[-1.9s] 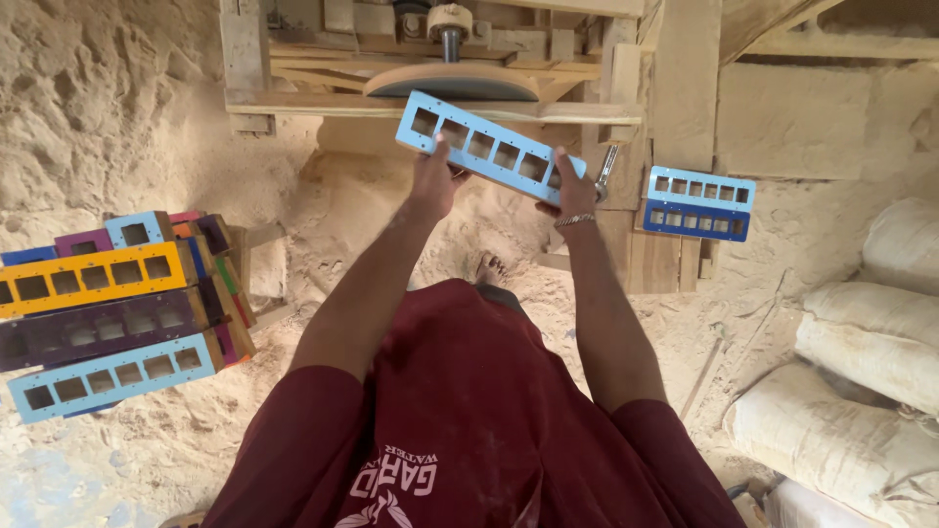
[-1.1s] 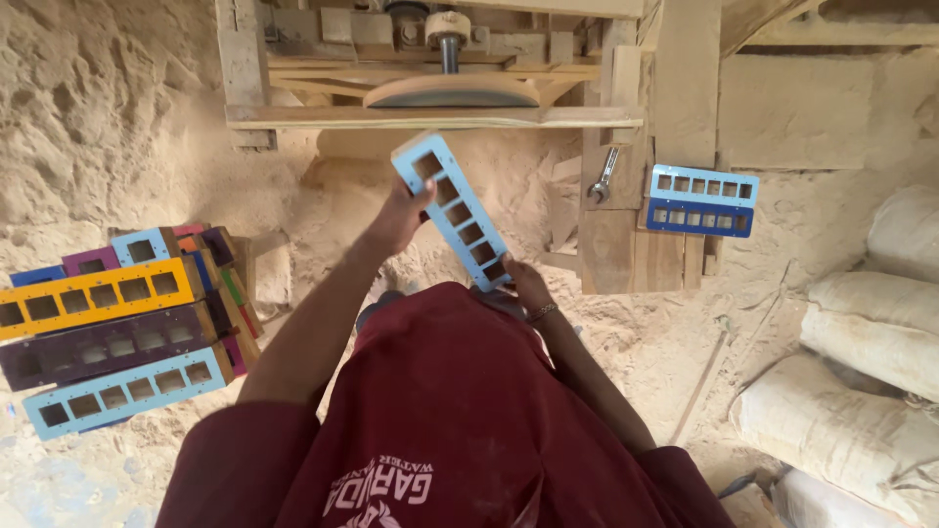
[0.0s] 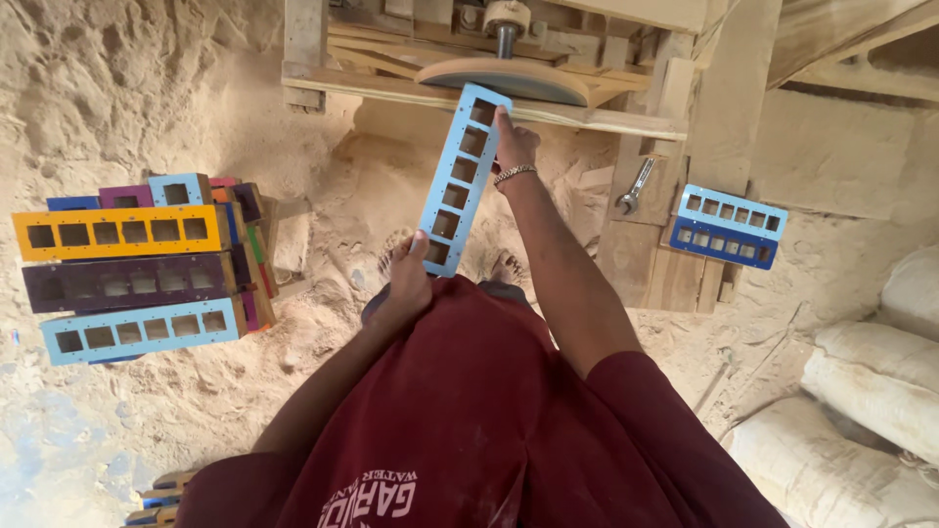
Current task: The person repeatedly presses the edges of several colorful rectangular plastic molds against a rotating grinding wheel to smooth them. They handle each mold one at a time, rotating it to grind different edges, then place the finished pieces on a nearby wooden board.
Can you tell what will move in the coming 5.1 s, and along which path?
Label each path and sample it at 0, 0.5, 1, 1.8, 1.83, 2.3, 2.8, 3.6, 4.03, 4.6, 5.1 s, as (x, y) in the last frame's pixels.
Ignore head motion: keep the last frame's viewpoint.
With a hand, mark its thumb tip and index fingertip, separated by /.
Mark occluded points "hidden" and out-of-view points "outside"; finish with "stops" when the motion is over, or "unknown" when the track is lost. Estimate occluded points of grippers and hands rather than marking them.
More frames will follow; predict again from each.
light blue six-hole mold: (462, 179) (413, 154) (511, 217) (661, 315) (668, 321) (672, 297) (690, 278) (742, 266) stops
dark purple six-hole mold: (126, 282) (126, 282) (126, 282) (126, 282) (126, 282) (126, 282) (126, 282) (126, 282) (134, 266) (385, 132) (501, 146)
left hand: (418, 235)/(429, 236) (346, 156)/(350, 174) (457, 242)/(459, 228) (493, 262)/(496, 232) (488, 262)/(489, 236) (495, 289)/(481, 271) (512, 293)/(498, 277) (264, 245)/(198, 235) (252, 266)/(210, 261) (489, 221)/(448, 181) (432, 147)/(429, 147)
right hand: (501, 110)/(499, 135) (494, 128)/(482, 144) (589, 208)/(577, 190) (687, 310)/(691, 310) (683, 309)/(692, 312) (644, 291)/(653, 289) (655, 268)/(674, 258) (536, 257)/(535, 256) (482, 226)/(483, 216) (485, 195)/(470, 179) (579, 176)/(567, 183)

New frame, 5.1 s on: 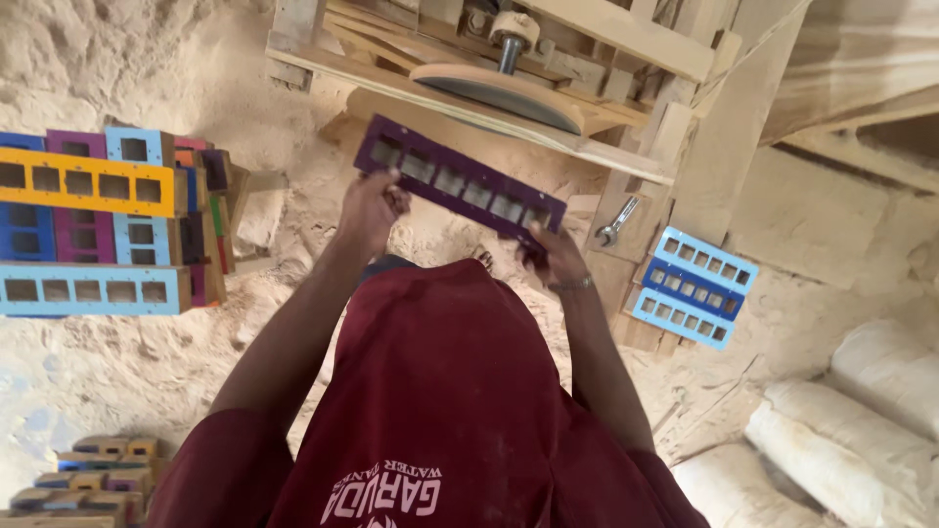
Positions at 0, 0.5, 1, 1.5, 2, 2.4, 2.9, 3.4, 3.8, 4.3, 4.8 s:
dark purple six-hole mold: (459, 182) (403, 92) (441, 121) (584, 154) (613, 191) (555, 199) (485, 219) (452, 178) (511, 196) (543, 236) (450, 151)
left hand: (391, 170)/(389, 169) (339, 92)/(343, 95) (387, 119)/(387, 119) (535, 151)/(526, 159) (533, 194)/(537, 187) (485, 229)/(458, 167) (484, 186)/(488, 181) (446, 144)/(457, 156) (506, 159)/(507, 171) (527, 205)/(516, 183) (396, 143)/(397, 135)
right hand: (534, 222)/(523, 225) (499, 123)/(480, 136) (536, 145)/(512, 172) (669, 177)/(642, 201) (679, 215)/(674, 199) (600, 233)/(632, 204) (518, 178)/(498, 172) (484, 138)/(471, 163) (543, 156)/(518, 180) (551, 189)/(550, 198) (544, 179)/(522, 191)

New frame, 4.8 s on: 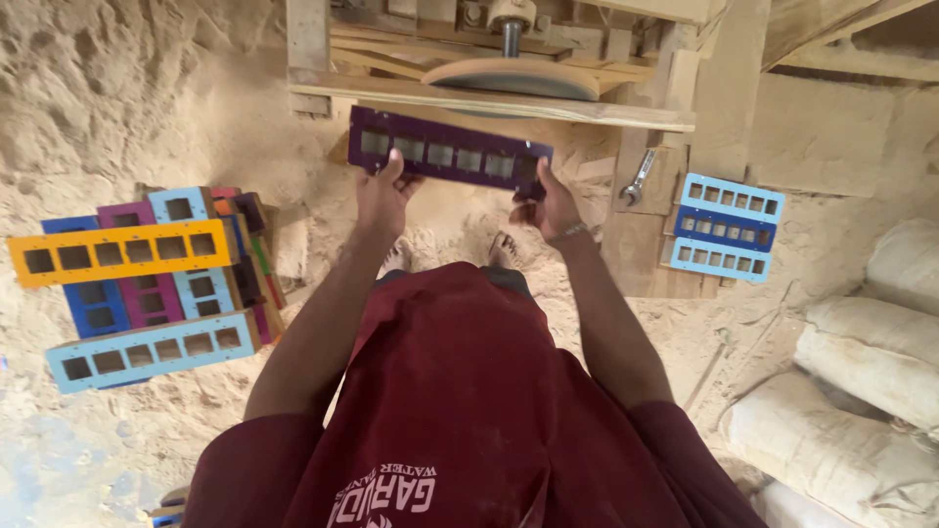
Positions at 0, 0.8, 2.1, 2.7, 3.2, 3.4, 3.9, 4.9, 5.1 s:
dark purple six-hole mold: (450, 153) (483, 128) (527, 210) (468, 174) (533, 191) (558, 191) (556, 214) (514, 183) (521, 188)
left hand: (395, 155)/(394, 147) (438, 134)/(429, 130) (515, 184)/(518, 174) (460, 136)/(471, 152) (520, 149)/(522, 164) (550, 149)/(548, 163) (508, 186)/(513, 178) (480, 116)/(497, 136) (495, 131)/(495, 136)
right hand: (548, 160)/(526, 176) (580, 125)/(559, 154) (557, 156)/(548, 172) (496, 125)/(480, 151) (558, 140)/(535, 161) (586, 140)/(561, 160) (579, 186)/(586, 169) (579, 238)/(548, 240) (580, 248)/(550, 244)

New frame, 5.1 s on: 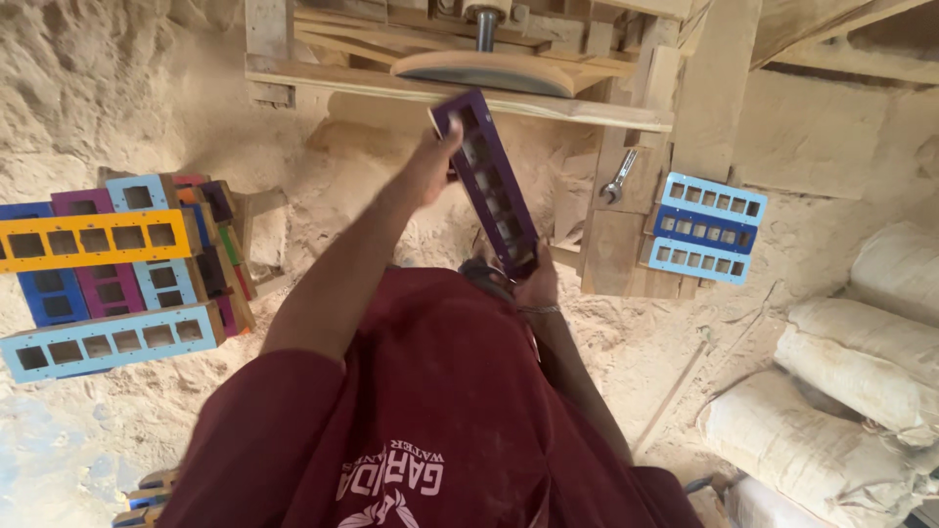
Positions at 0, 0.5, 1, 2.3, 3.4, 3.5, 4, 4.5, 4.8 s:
dark purple six-hole mold: (489, 183) (510, 207) (467, 208) (428, 219) (471, 187) (476, 184) (440, 203) (428, 181) (414, 187)
left hand: (460, 125)/(462, 130) (475, 204)/(473, 159) (387, 248)/(384, 247) (359, 205)/(343, 171) (444, 130)/(452, 143) (451, 142)/(450, 144) (411, 203)/(391, 181) (384, 243)/(398, 251) (366, 237)/(383, 247)
right hand: (547, 245)/(518, 240) (510, 222)/(533, 177) (519, 158)/(499, 157) (514, 212)/(506, 213) (514, 243)/(484, 251) (507, 246)/(489, 249) (477, 153)/(467, 147) (472, 105)/(467, 128) (463, 110)/(468, 144)

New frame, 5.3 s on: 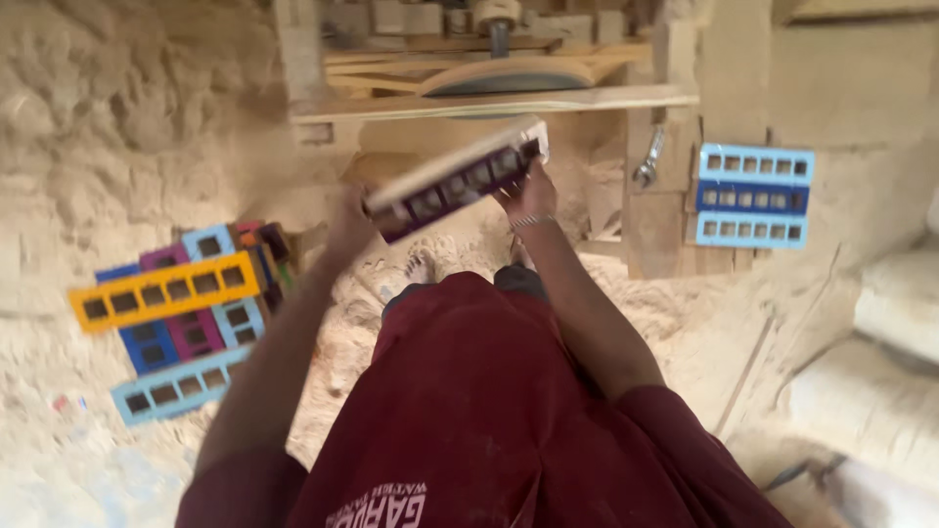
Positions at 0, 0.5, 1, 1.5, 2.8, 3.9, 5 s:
dark purple six-hole mold: (458, 182) (687, 242) (829, 283) (809, 216) (756, 205) stops
light blue six-hole mold: (191, 384) (191, 384) (191, 384) (191, 384) (144, 382) (410, 191) (382, 116)
left hand: (401, 215)/(384, 195) (560, 260)/(572, 263) (520, 259)/(525, 231) (474, 296)/(455, 279) (245, 356)/(196, 367) (406, 228)/(371, 211) (348, 131)/(352, 138)
right hand: (537, 153)/(513, 155) (723, 283)/(691, 240) (780, 289)/(790, 290) (749, 196)/(776, 174) (522, 245)/(533, 242) (512, 222)/(505, 190) (489, 111)/(477, 145)

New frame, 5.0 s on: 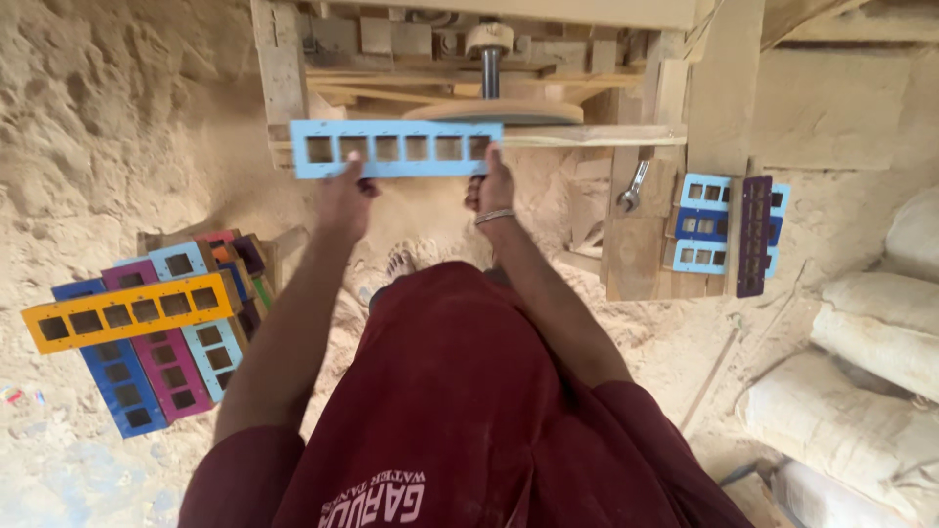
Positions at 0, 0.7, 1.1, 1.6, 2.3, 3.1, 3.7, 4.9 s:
light blue six-hole mold: (398, 148) (600, 153) (592, 228) (516, 273) (473, 231) (545, 266) (403, 171) (626, 174)
left hand: (355, 156)/(358, 163) (555, 153)/(537, 159) (498, 235)/(495, 219) (499, 231)/(501, 212) (458, 178)/(468, 191) (491, 232)/(492, 217) (344, 171)/(350, 170) (531, 179)/(540, 185)
right hand: (498, 144)/(484, 177) (678, 145)/(652, 169) (655, 225)/(662, 199) (531, 217)/(527, 200) (494, 183)/(474, 211) (558, 231)/(567, 207) (497, 152)/(484, 183) (708, 162)/(687, 170)

